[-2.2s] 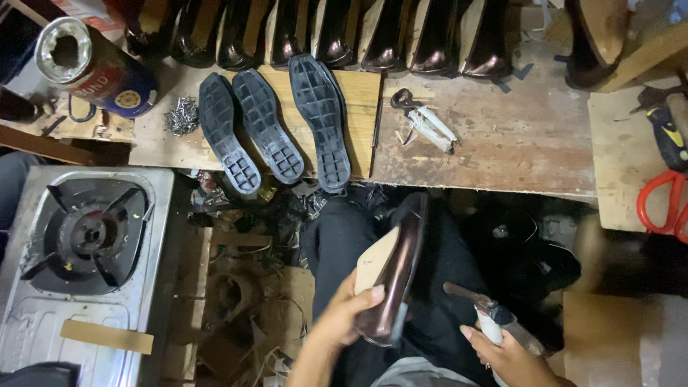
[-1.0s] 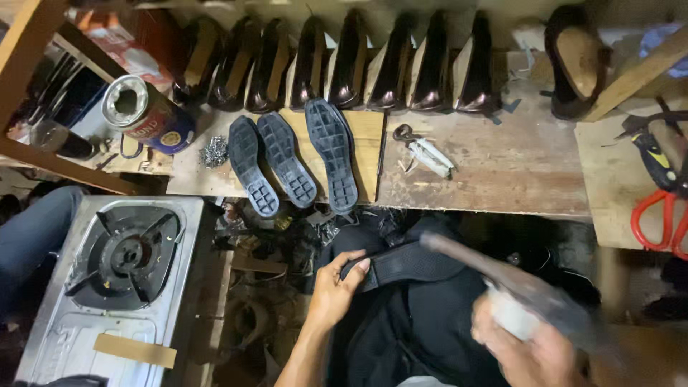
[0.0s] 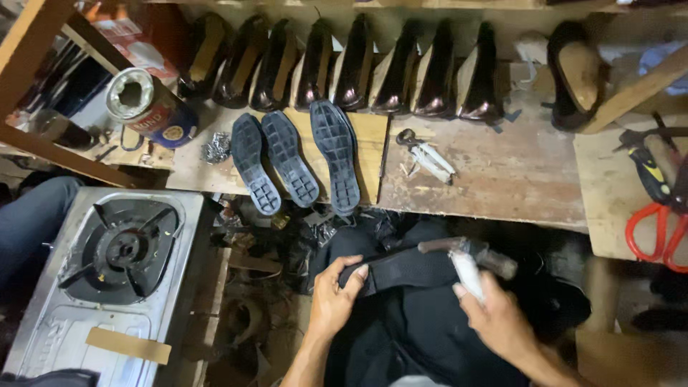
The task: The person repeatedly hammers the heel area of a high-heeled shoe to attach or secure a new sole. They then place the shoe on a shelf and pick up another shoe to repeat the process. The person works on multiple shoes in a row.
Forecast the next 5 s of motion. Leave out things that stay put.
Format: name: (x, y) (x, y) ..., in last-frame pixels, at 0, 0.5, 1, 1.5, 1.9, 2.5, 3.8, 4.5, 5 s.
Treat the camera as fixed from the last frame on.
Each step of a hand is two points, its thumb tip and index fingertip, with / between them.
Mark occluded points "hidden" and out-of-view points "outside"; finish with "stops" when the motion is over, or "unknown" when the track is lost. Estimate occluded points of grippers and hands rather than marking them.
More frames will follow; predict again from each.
hammer with white wrapped handle: (468, 274) (494, 287) (398, 307) (405, 291) (419, 290) (569, 356) (542, 194) stops
glossy brown shoe on a last, with black sole: (402, 270) (404, 268) (406, 262) (406, 261) (406, 259) (405, 264) (401, 290) (420, 311) (412, 308)
left hand: (363, 270)/(360, 259) (371, 299)/(359, 253) (375, 292)/(359, 252) (376, 291)/(358, 252) (374, 289)/(355, 251) (375, 292)/(354, 253) (347, 296)/(351, 289) (392, 314)/(377, 259) (335, 296)/(332, 258)
right hand: (464, 294)/(477, 297) (478, 305)/(486, 295) (393, 317)/(393, 304) (407, 313)/(413, 295) (419, 316)/(433, 309) (537, 360)/(513, 340) (496, 252)/(505, 223) (430, 357)/(458, 281) (447, 360)/(462, 290)

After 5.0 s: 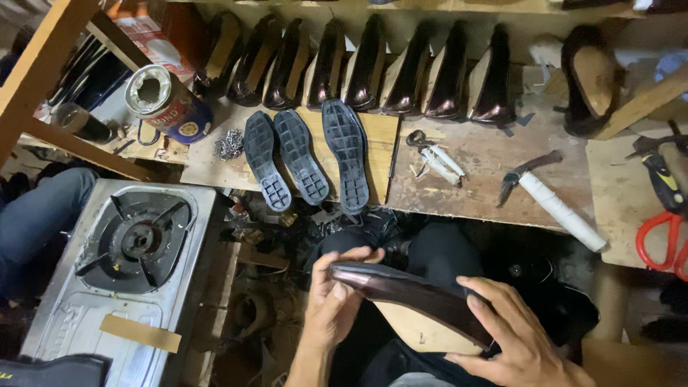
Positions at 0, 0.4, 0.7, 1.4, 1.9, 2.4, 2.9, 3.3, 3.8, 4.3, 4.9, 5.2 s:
glossy brown shoe on a last, with black sole: (417, 305) (415, 305) (416, 309) (422, 288) (424, 290) (542, 155) (538, 78) (532, 81) (532, 83) (532, 84) (530, 80) (540, 82)
left hand: (341, 291)/(339, 253) (342, 275)/(344, 245) (346, 283)/(348, 258) (348, 255)/(357, 240) (353, 250)/(362, 238) (354, 261)/(356, 248) (349, 263)/(353, 254) stops
right hand: (450, 359)/(468, 290) (445, 357)/(458, 299) (448, 361)/(457, 291) (481, 288)/(445, 278) (467, 308)/(439, 286) (554, 188)/(570, 158) (525, 97)/(560, 71) (517, 98)/(560, 74) (520, 94)/(558, 67) (470, 108)/(501, 70) (513, 93)/(552, 56) (532, 89)/(561, 65)

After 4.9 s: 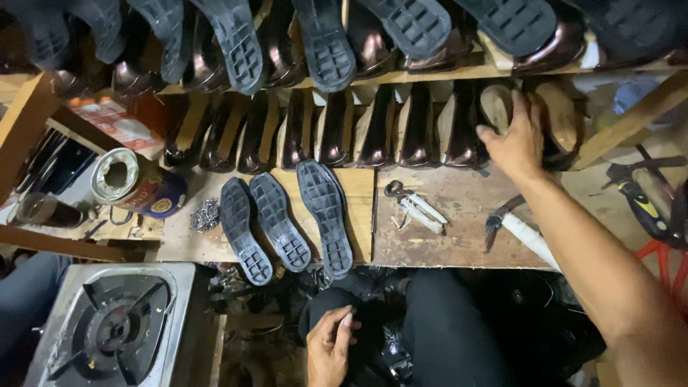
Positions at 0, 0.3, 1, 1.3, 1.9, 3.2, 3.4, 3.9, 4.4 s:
glossy brown shoe on a last: (460, 127) (460, 127) (460, 127) (458, 123) (474, 135) (378, 362) (403, 359) (400, 370) (413, 352)
glossy brown shoe on a last: (416, 127) (416, 127) (416, 127) (416, 127) (416, 127) (406, 127) (404, 136) stops
black rubber sole: (244, 230) (244, 230) (244, 230) (244, 230) (244, 230) (244, 230) (244, 230) (247, 220) (429, 228)
left hand: (348, 319)/(353, 310) (348, 319)/(353, 309) (349, 319)/(353, 310) (351, 319)/(355, 310) (351, 322)/(353, 313) (358, 341)/(343, 297) (385, 342)/(367, 298) (397, 359)/(378, 312) (397, 333)/(377, 287)
right hand: (484, 128)/(514, 91) (501, 122)/(525, 97) (494, 118)/(527, 92) (451, 137)/(482, 104) (472, 146)/(493, 120) (407, 144)/(416, 117) (332, 211)/(329, 191) (256, 256)/(254, 219) (433, 234)/(422, 222)

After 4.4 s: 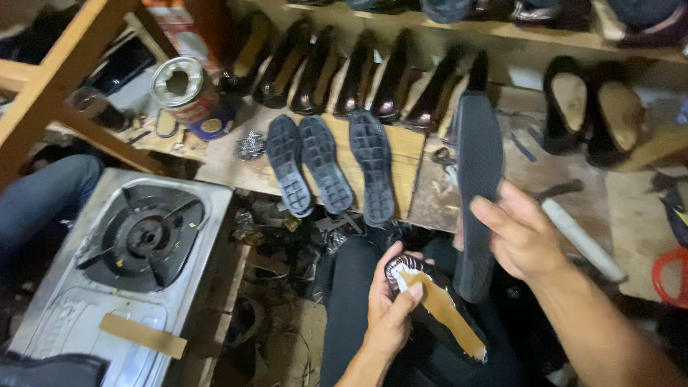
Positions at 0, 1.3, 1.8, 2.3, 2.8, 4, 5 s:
glossy brown shoe on a last: (435, 305) (433, 293) (433, 302) (423, 321) (418, 323) (415, 332) (418, 334)
black rubber sole: (477, 193) (465, 342) (465, 351) (446, 362) (443, 362) (426, 357) (427, 357)
left hand: (418, 290)/(402, 247) (403, 296)/(426, 267) (416, 317)/(416, 280) (394, 330)/(395, 304) (396, 334)/(398, 317) (385, 338)/(386, 325) (404, 338)/(395, 327)
right hand: (478, 200)/(466, 190) (471, 334)/(461, 335) (461, 345)/(464, 352) (440, 363)/(445, 360) (434, 360)/(432, 354) (448, 358)/(455, 358) (437, 346)/(446, 351)

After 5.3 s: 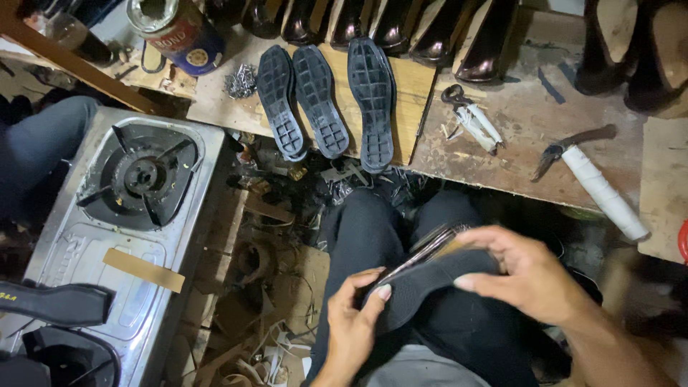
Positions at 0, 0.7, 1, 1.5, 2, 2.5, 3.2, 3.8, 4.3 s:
glossy brown shoe on a last: (425, 252) (428, 237) (432, 236) (429, 232) (431, 238) (421, 267) (415, 284) (395, 301) (381, 314)
black rubber sole: (428, 282) (422, 295) (425, 297) (427, 293) (432, 297) (426, 319) (419, 299) (401, 309) (395, 324)
left hand: (390, 290)/(383, 276) (418, 272)/(413, 252) (423, 267)/(415, 252) (420, 252)/(410, 248) (425, 276)/(424, 228) (421, 283)/(414, 266) (421, 300)/(409, 276) (407, 313)/(402, 294) (390, 325)/(386, 304)
right hand: (462, 285)/(456, 246) (441, 280)/(442, 255) (441, 275)/(448, 253) (433, 261)/(438, 245) (438, 270)/(442, 247) (431, 295)/(440, 281) (424, 312)/(436, 295) (411, 318)/(422, 303) (397, 336)/(411, 322)

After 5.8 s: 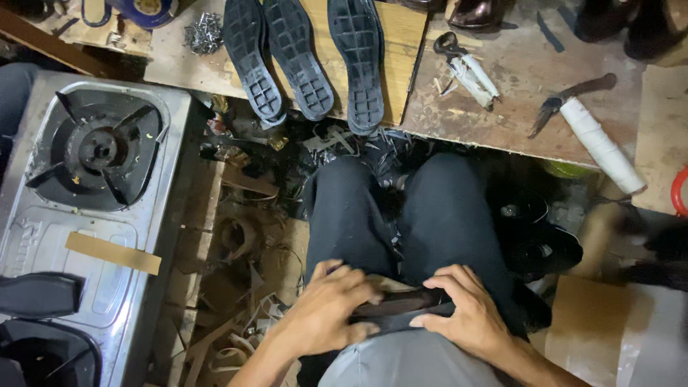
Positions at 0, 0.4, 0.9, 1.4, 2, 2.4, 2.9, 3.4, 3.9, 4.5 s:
glossy brown shoe on a last: (396, 301) (429, 290) (421, 305) (416, 307) (418, 311) (416, 295) (390, 236) (401, 234) (405, 242) (404, 246)
black rubber sole: (398, 319) (436, 307) (425, 321) (434, 318) (445, 312) (434, 310) (387, 258) (398, 255) (403, 265) (410, 265)
left hand: (369, 334)/(370, 299) (418, 324)/(421, 272) (415, 335)/(423, 284) (414, 337)/(421, 284) (420, 332)/(425, 285) (421, 315)/(425, 270) (356, 271)/(338, 244) (383, 262)/(380, 228) (386, 274)/(388, 246) (395, 273)/(393, 254)
right hand: (419, 320)/(430, 284) (449, 317)/(451, 284) (445, 322)/(455, 311) (442, 321)/(446, 303) (433, 322)/(438, 305) (446, 293)/(445, 279) (424, 264)/(418, 229) (417, 262)/(421, 243) (419, 265)/(431, 252) (407, 273)/(414, 255)

